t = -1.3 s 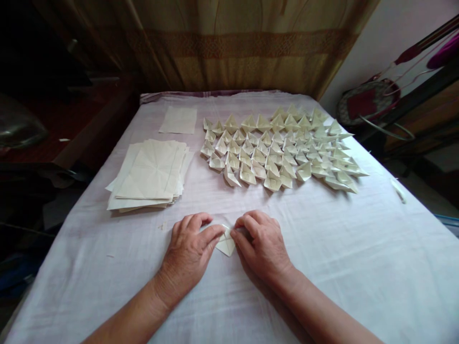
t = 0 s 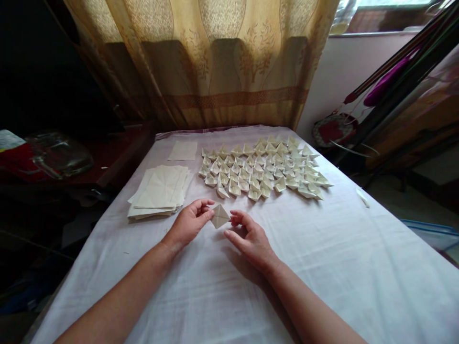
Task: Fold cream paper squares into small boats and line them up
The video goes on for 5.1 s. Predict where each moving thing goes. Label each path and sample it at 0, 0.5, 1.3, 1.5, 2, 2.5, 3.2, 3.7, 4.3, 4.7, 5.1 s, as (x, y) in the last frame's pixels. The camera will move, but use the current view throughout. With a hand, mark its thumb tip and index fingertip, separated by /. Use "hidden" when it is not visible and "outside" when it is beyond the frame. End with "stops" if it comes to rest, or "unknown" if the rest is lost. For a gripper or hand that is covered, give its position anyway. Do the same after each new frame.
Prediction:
folded cream paper: (219, 216) (222, 229) (215, 243) (214, 240) (215, 238) (216, 238) (214, 237) (212, 238) (212, 239) (213, 236) (215, 236)
left hand: (215, 213)/(217, 211) (213, 231)/(219, 226) (206, 249)/(210, 248) (206, 248)/(211, 248) (208, 239)/(205, 245) (208, 239)/(204, 245) (208, 239)/(203, 244) (193, 246)/(207, 241) (195, 248)/(206, 244) (199, 250)/(212, 243) (201, 249)/(213, 245)
right hand: (227, 232)/(228, 214) (233, 233)/(227, 233) (221, 247)/(218, 247) (223, 246)/(215, 245) (223, 237)/(225, 244) (224, 237)/(226, 245) (218, 239)/(212, 236) (220, 239)/(212, 237) (221, 239)/(212, 237) (215, 240)/(211, 238) (223, 239)/(216, 239)

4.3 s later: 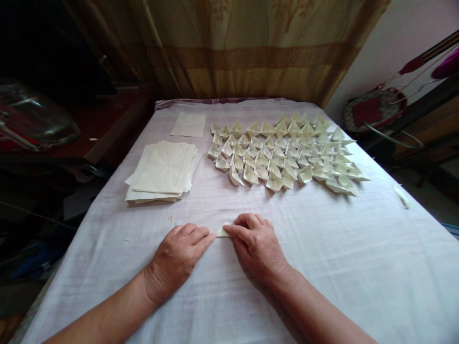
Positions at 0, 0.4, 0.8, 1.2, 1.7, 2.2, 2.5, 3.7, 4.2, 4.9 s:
folded cream paper: (223, 231) (224, 229) (227, 229) (230, 229) (228, 228) (230, 227) (230, 238) (232, 230) (230, 234) (228, 234)
left hand: (205, 242)/(217, 237) (209, 244)/(223, 236) (212, 243)/(225, 239) (215, 242)/(228, 237) (225, 231)/(225, 224) (226, 230)/(227, 223) (229, 236)/(225, 236) (240, 244)/(238, 231) (237, 238)/(235, 226) (218, 236)/(227, 231)
right hand: (233, 232)/(223, 229) (227, 233)/(222, 230) (235, 232)/(228, 231) (239, 231)/(234, 229) (240, 230)/(236, 232) (238, 232)/(236, 236) (240, 231)/(241, 242) (236, 236)/(232, 233) (242, 236)/(231, 229) (238, 237)/(226, 234)

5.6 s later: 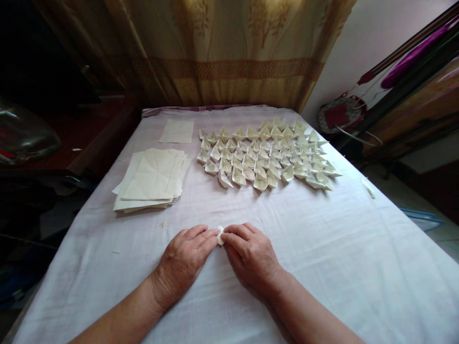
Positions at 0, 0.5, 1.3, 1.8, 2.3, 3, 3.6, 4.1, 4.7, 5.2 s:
folded cream paper: (220, 236) (219, 236) (221, 235) (220, 234) (219, 235) (220, 236) (220, 243) (222, 248) (223, 217) (221, 220)
left hand: (213, 247)/(221, 238) (213, 244)/(221, 237) (207, 247)/(221, 241) (205, 250)/(222, 244) (211, 252)/(219, 248) (213, 241)/(218, 238) (213, 235)/(218, 227) (217, 248)/(220, 246) (221, 218)/(217, 208) (228, 227)/(219, 233)
right hand: (228, 240)/(219, 240) (228, 241)/(220, 243) (229, 248)/(218, 239) (231, 250)/(221, 245) (224, 249)/(220, 245) (228, 259)/(218, 248) (226, 259)/(216, 255) (228, 269)/(215, 259) (227, 212)/(223, 209) (227, 215)/(228, 221)

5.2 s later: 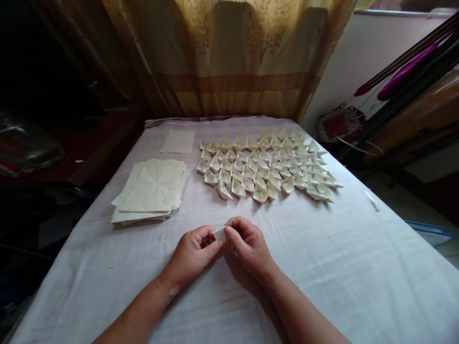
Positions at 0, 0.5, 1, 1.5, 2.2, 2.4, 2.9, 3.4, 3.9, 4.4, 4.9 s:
folded cream paper: (220, 234) (224, 242) (224, 240) (222, 239) (220, 242) (222, 243) (221, 245) (224, 231) (222, 234) (222, 236) (222, 240)
left hand: (226, 242)/(218, 248) (221, 239)/(223, 254) (221, 238)/(223, 245) (222, 237)/(221, 243) (219, 235)/(220, 238) (220, 238)/(221, 242) (219, 236)/(220, 242) (215, 229)/(213, 231) (211, 236)/(219, 228) (220, 244)/(220, 238) (219, 243)/(218, 248)
right hand: (226, 229)/(227, 235) (227, 231)/(228, 240) (227, 230)/(228, 240) (223, 236)/(223, 239) (225, 239)/(227, 246) (225, 237)/(224, 244) (227, 235)/(227, 244) (237, 222)/(237, 232) (235, 227)/(232, 229) (239, 238)/(227, 224) (225, 243)/(231, 249)

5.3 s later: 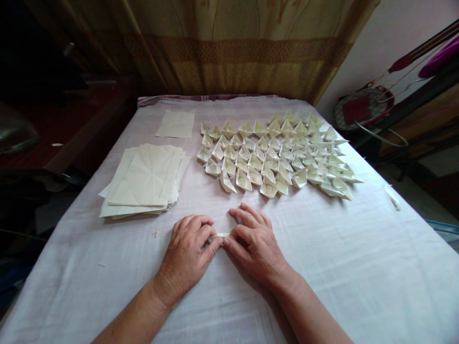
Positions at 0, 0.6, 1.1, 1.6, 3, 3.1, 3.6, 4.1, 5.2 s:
left hand: (219, 239)/(215, 241) (213, 234)/(216, 235) (208, 234)/(208, 238) (210, 236)/(208, 238) (210, 238)/(209, 234) (211, 239)/(210, 237) (212, 238)/(214, 235) (209, 234)/(212, 219) (224, 245)/(221, 253)
right hand: (225, 238)/(231, 245) (228, 235)/(229, 234) (227, 234)/(226, 235) (218, 237)/(224, 235) (227, 238)/(228, 233) (228, 239)/(227, 232) (229, 236)/(225, 234) (227, 241)/(222, 245) (225, 248)/(230, 261)

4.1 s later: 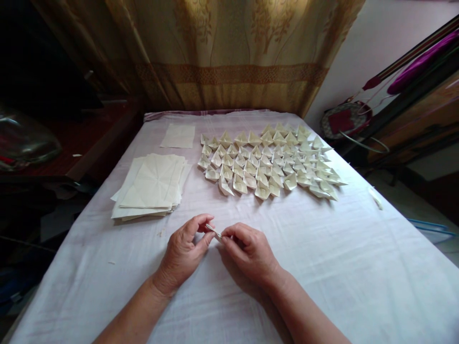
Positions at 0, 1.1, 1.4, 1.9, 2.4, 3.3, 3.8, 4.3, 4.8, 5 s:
folded cream paper: (215, 232) (218, 235) (220, 238) (218, 244) (215, 244) (220, 233) (222, 228) stops
left hand: (210, 232)/(212, 218) (222, 239)/(221, 247) (218, 236)/(214, 250) (216, 234)/(212, 250) (215, 230)/(214, 234) (221, 232)/(218, 232) stops
right hand: (226, 237)/(221, 242) (224, 243)/(229, 254) (226, 244)/(229, 260) (224, 250)/(229, 264) (222, 248)/(226, 262) (228, 238)/(226, 248) (228, 233)/(222, 239) stops

